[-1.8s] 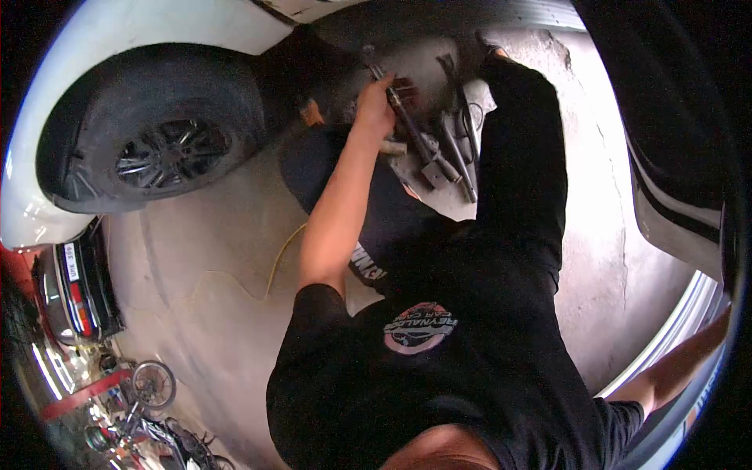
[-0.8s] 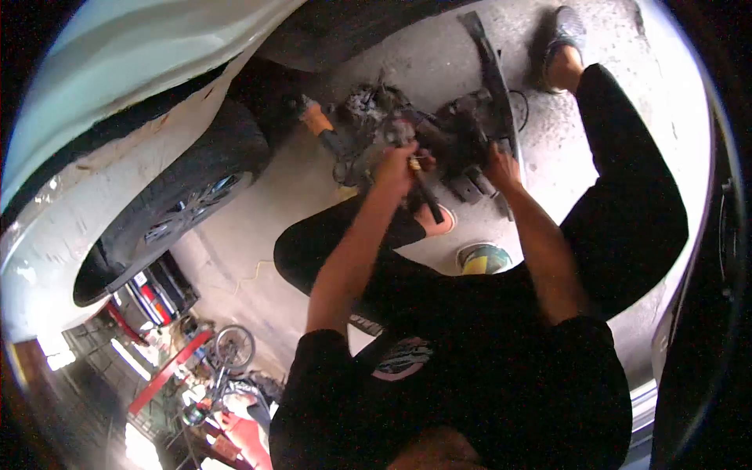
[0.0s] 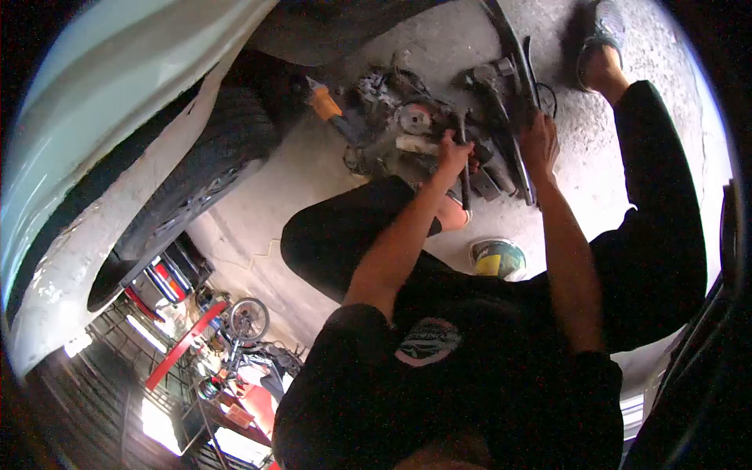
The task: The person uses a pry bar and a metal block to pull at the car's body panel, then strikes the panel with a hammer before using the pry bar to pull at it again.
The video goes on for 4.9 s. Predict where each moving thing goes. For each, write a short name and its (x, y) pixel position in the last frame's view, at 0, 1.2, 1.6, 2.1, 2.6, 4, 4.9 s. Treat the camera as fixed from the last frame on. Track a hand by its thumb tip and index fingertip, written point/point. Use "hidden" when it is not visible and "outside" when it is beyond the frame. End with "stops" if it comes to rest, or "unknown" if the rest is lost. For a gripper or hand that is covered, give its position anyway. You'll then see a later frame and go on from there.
metal hammer with dark grip: (463, 159) (442, 169) (464, 155) (466, 160) (460, 172) stops
long steel pry bar: (526, 88) (545, 160) (600, 125) (595, 109) outside outside hidden
dark metal block: (486, 184) (486, 184) hidden hidden hidden (111, 266) (90, 244)
left hand: (470, 136)/(458, 129) (457, 162)/(457, 172) (473, 178)/(468, 158) (489, 197)/(488, 185) (484, 186)/(470, 163) (94, 292)/(98, 269) (64, 256)/(76, 238)
right hand: (523, 123)/(531, 106) (537, 137)/(529, 113) (579, 106)/(587, 90) (556, 85)/(568, 66) outside unknown

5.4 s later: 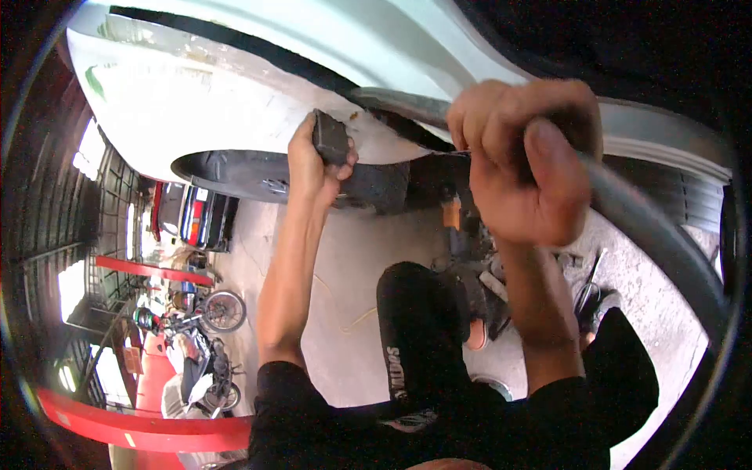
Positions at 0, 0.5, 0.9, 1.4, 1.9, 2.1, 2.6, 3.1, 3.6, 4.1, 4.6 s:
long steel pry bar: (546, 150) (553, 164) (519, 120) (487, 143) (475, 143) (476, 106) (492, 114) (514, 148) (532, 150) (474, 134) (510, 115)
dark metal block: (331, 137) (327, 139) (329, 138) (323, 138) (317, 137) (321, 136) (337, 143) (341, 149) (341, 151) (337, 150) (325, 140)
left hand: (312, 112)/(337, 121) (311, 114)/(335, 123) (313, 116)/(336, 123) (307, 113)/(326, 118) (302, 112)/(320, 118) (304, 115)/(322, 119) (322, 121)/(342, 127) (324, 123)/(343, 130) (325, 124)/(344, 131) (319, 127)/(338, 129) (307, 117)/(327, 120)
right hand: (560, 116)/(514, 80) (518, 117)/(484, 83) (593, 99)/(552, 77) (528, 104)/(483, 81) (528, 91)/(485, 96) (643, 102)/(614, 91) (591, 94)/(559, 91) (517, 97)/(485, 85) (551, 115)/(525, 96) (538, 91)/(485, 60) (600, 79)/(566, 63)

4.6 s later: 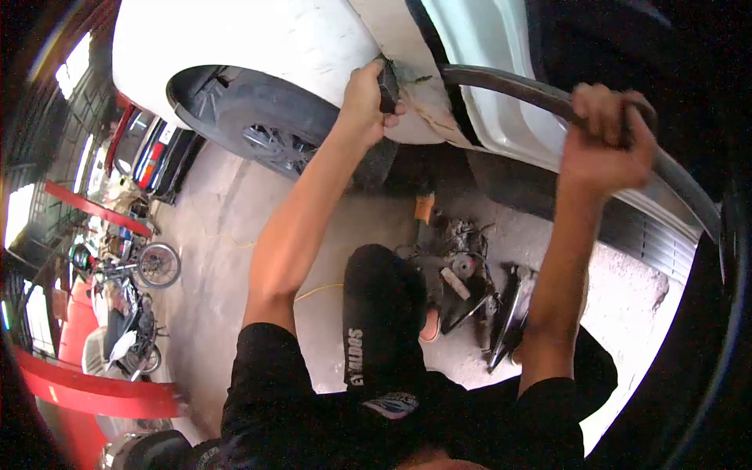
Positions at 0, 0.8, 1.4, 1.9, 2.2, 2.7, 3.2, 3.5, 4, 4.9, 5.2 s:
long steel pry bar: (597, 117) (580, 104) (603, 113) (594, 117) (589, 102) (593, 131) (580, 118) (592, 117) (597, 101) (576, 69) (563, 109)
dark metal block: (388, 87) (389, 89) (388, 91) (391, 92) (393, 95) (397, 107) (400, 108) (400, 105) (391, 94) (379, 76) (393, 117)
left hand: (382, 60)/(398, 71) (385, 60)/(398, 69) (383, 64)/(401, 75) (384, 66)/(400, 78) (387, 69)/(404, 82) (392, 78)/(404, 91) (392, 81)/(401, 92) (392, 82)/(405, 93) (384, 66)/(398, 77) (375, 53)/(389, 69) (380, 86)/(387, 92)
right hand: (646, 119)/(635, 106) (608, 91)/(600, 89) (644, 109)/(636, 102) (650, 116)/(640, 109) (621, 96)/(612, 89) (576, 92)/(565, 81) (608, 115)/(598, 102) (636, 131)/(629, 120) (684, 136)/(677, 128) (648, 77)/(634, 76) (606, 87)/(592, 77)

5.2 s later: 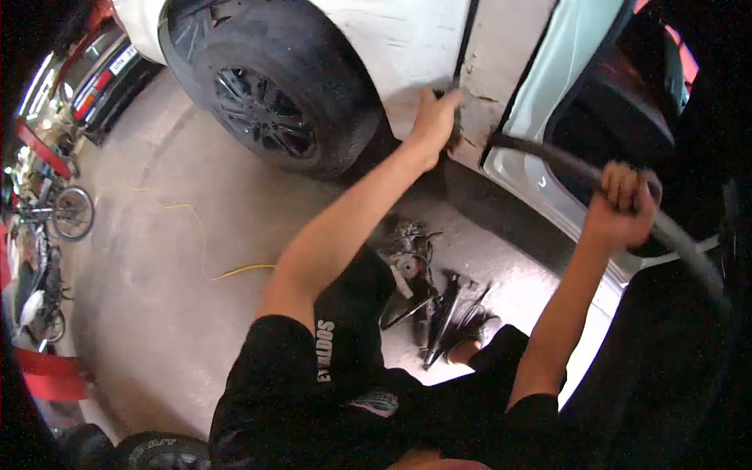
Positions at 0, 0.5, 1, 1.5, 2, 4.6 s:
long steel pry bar: (617, 188) (534, 263) (507, 311) (493, 320) (486, 332) (461, 331)
dark metal block: (451, 120) (491, 211) (506, 279) (479, 293) (467, 309) (479, 309)
left hand: (459, 90)/(450, 96) (491, 214)/(490, 192) (494, 92)/(464, 50) (456, 113)/(440, 84) (451, 127)/(434, 97) (471, 131)/(467, 113)
right hand: (644, 190)/(641, 183) (485, 250)/(496, 234) (505, 280)/(509, 269) (473, 295)/(479, 290) (462, 314)/(466, 308) (465, 306)/(467, 308)

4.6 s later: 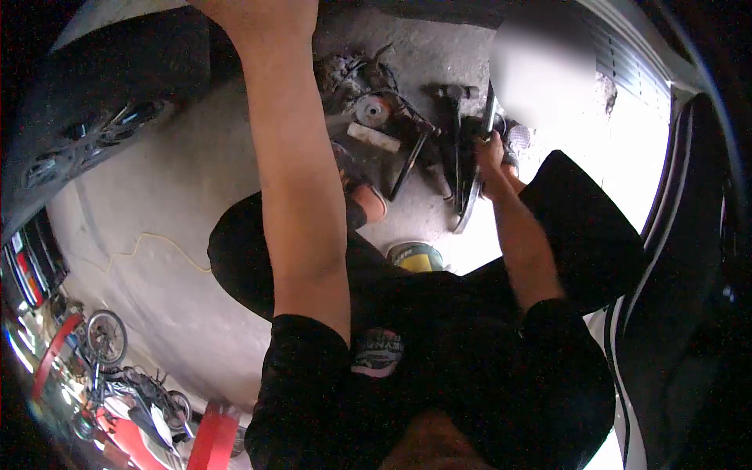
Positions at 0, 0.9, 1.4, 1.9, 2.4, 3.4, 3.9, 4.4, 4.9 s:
metal hammer with dark grip: (410, 163) (442, 173) (458, 151) (344, 191) (78, 157) (100, 78) (70, 69) (86, 70) (94, 106)
long steel pry bar: (483, 155) (468, 168) stops
right hand: (476, 130)/(479, 130) (434, 142)/(440, 137) (453, 140)/(469, 115) (421, 230)/(410, 182) (475, 190)/(468, 142) (535, 198)/(537, 176) (520, 201)/(522, 180) (515, 209)/(515, 191) (503, 207)/(502, 190)

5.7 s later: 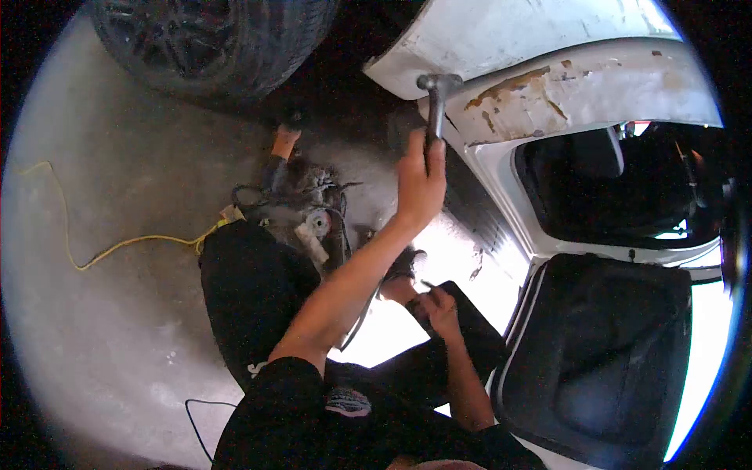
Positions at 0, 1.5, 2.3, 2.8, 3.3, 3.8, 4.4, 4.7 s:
metal hammer with dark grip: (435, 127) (471, 199) (482, 169) (510, 159) (493, 163) (443, 191) (441, 187) (459, 176)
left hand: (442, 142)/(437, 144) (486, 126)/(472, 89) (484, 121)/(466, 92) (485, 128)/(463, 95) (486, 130)/(467, 87) (485, 133)/(458, 98) (483, 131)/(458, 97) (480, 130)/(456, 90)
right hand: (423, 294)/(425, 281) (468, 217)/(467, 195) (487, 198)/(482, 191) (507, 178)/(499, 173) (495, 192)/(496, 184) (468, 202)/(470, 187) (457, 214)/(455, 200) (473, 196)/(472, 196)

